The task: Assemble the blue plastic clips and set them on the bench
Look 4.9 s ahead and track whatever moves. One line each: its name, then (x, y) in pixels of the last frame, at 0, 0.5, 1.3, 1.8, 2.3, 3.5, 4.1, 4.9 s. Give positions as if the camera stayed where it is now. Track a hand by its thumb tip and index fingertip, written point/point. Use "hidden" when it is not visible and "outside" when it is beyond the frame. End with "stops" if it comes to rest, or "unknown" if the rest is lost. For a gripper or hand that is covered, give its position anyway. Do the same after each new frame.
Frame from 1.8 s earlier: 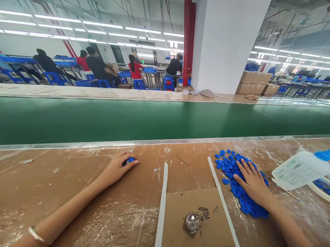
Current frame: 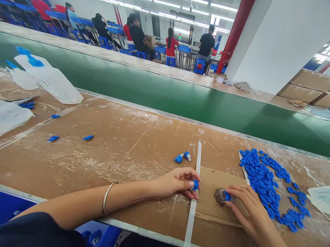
blue and white plastic clip: (194, 185) (195, 195) (192, 202) (172, 163) (161, 142) stops
blue and white plastic clip: (179, 158) (179, 158) (179, 158) (179, 158) (178, 159) (192, 185) (191, 200) (182, 174)
small blue plastic piece: (227, 196) (214, 203) (197, 201) hidden hidden hidden hidden hidden
small blue plastic piece: hidden hidden hidden hidden (256, 191) (227, 195) (208, 205) hidden
left hand: (199, 186)/(199, 183) (196, 206)/(197, 190) (194, 215)/(192, 199) (167, 145)/(169, 146) (183, 160)/(180, 157) (198, 193)/(199, 180) (196, 223)/(201, 189) (180, 177)/(185, 178)
right hand: (229, 203)/(225, 193) (217, 212)/(220, 200) (192, 224)/(196, 206) (257, 190)/(251, 187) (256, 192)/(254, 190) (230, 200)/(229, 189) (210, 213)/(215, 198) (247, 207)/(245, 200)

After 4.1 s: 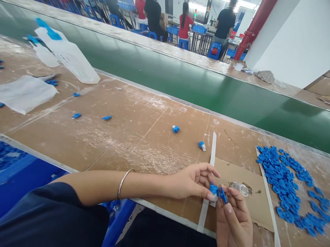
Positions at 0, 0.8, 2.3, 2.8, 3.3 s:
blue and white plastic clip: (214, 191) (198, 162) (181, 134) stops
blue and white plastic clip: (202, 146) (202, 146) (207, 168) (212, 180) (213, 187)
small blue plastic piece: hidden hidden hidden (251, 193) (237, 196)
left hand: (219, 213)/(218, 180) (194, 165)/(199, 166) (210, 178)/(212, 170) (216, 188)/(216, 177) (216, 196)/(216, 179)
right hand: (225, 204)/(230, 191) (266, 204)/(263, 197) (282, 214)/(267, 200) (252, 201)/(250, 189) (239, 202)/(242, 193)

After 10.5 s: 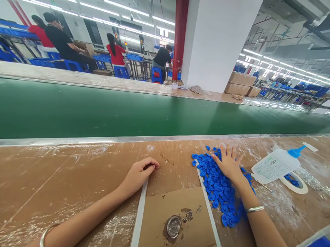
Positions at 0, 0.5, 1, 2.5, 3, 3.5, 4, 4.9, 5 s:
pile of blue plastic pieces: (221, 185) (222, 186) (221, 182) (205, 176) stops
left hand: (155, 165)/(159, 169) (155, 166)/(158, 170) (157, 165)/(161, 168) (167, 176)/(170, 181) (165, 177)/(170, 180) (168, 177)/(169, 180) (168, 178)/(166, 180) (165, 174)/(162, 174) (165, 174)/(162, 175)
right hand: (212, 155)/(219, 146) (209, 157)/(212, 151) (184, 183)/(191, 155) (172, 206)/(166, 186) (172, 205)/(167, 186) (173, 205)/(167, 185) (173, 202)/(167, 186) (201, 175)/(197, 180) (200, 175)/(197, 180)

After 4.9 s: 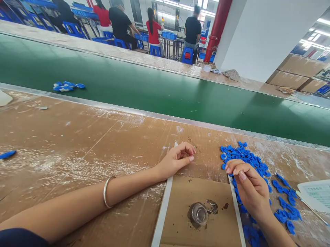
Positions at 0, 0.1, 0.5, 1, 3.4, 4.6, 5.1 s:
bunch of blue and white clips: (68, 86) (68, 86) (68, 86) (68, 86) hidden (161, 162) (161, 162)
right hand: (238, 173)/(234, 177) (238, 173)/(234, 177) (239, 172)/(233, 179) (238, 171)/(232, 175) (250, 160)/(249, 154) (231, 157)/(229, 162) (231, 161)/(229, 153)

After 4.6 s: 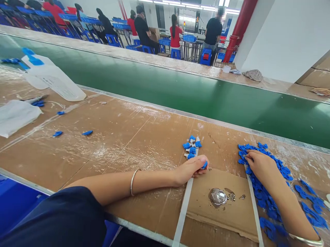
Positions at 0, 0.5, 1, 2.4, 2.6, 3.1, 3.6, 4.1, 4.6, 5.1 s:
blue and white plastic clip: (204, 165) (202, 167) (203, 168) (210, 200) (208, 202) (179, 165) (161, 142) stops
small blue plastic piece: hidden hidden (221, 197) (215, 200) hidden hidden hidden hidden hidden hidden
blue and white plastic clip: hidden hidden hidden hidden hidden hidden hidden hidden (208, 188) (214, 200)
small blue plastic piece: hidden hidden hidden hidden hidden (265, 222) (264, 221) (235, 205) (226, 201) (224, 206)
left hand: (209, 158)/(206, 170) (209, 167)/(204, 171) (208, 166)/(212, 171) (219, 222)/(216, 204) (213, 212)/(214, 206) (167, 146)/(168, 150) (186, 156)/(191, 157) (189, 157)/(192, 158) (205, 195)/(208, 187) (215, 213)/(217, 196)
right hand: (249, 156)/(245, 160) (249, 158)/(247, 151) (227, 204)/(225, 180) (217, 213)/(218, 208) (224, 219)/(231, 213) (281, 246)/(267, 228) outside/(267, 229) (241, 219)/(236, 202) (229, 209)/(229, 194) (224, 217)/(229, 203)

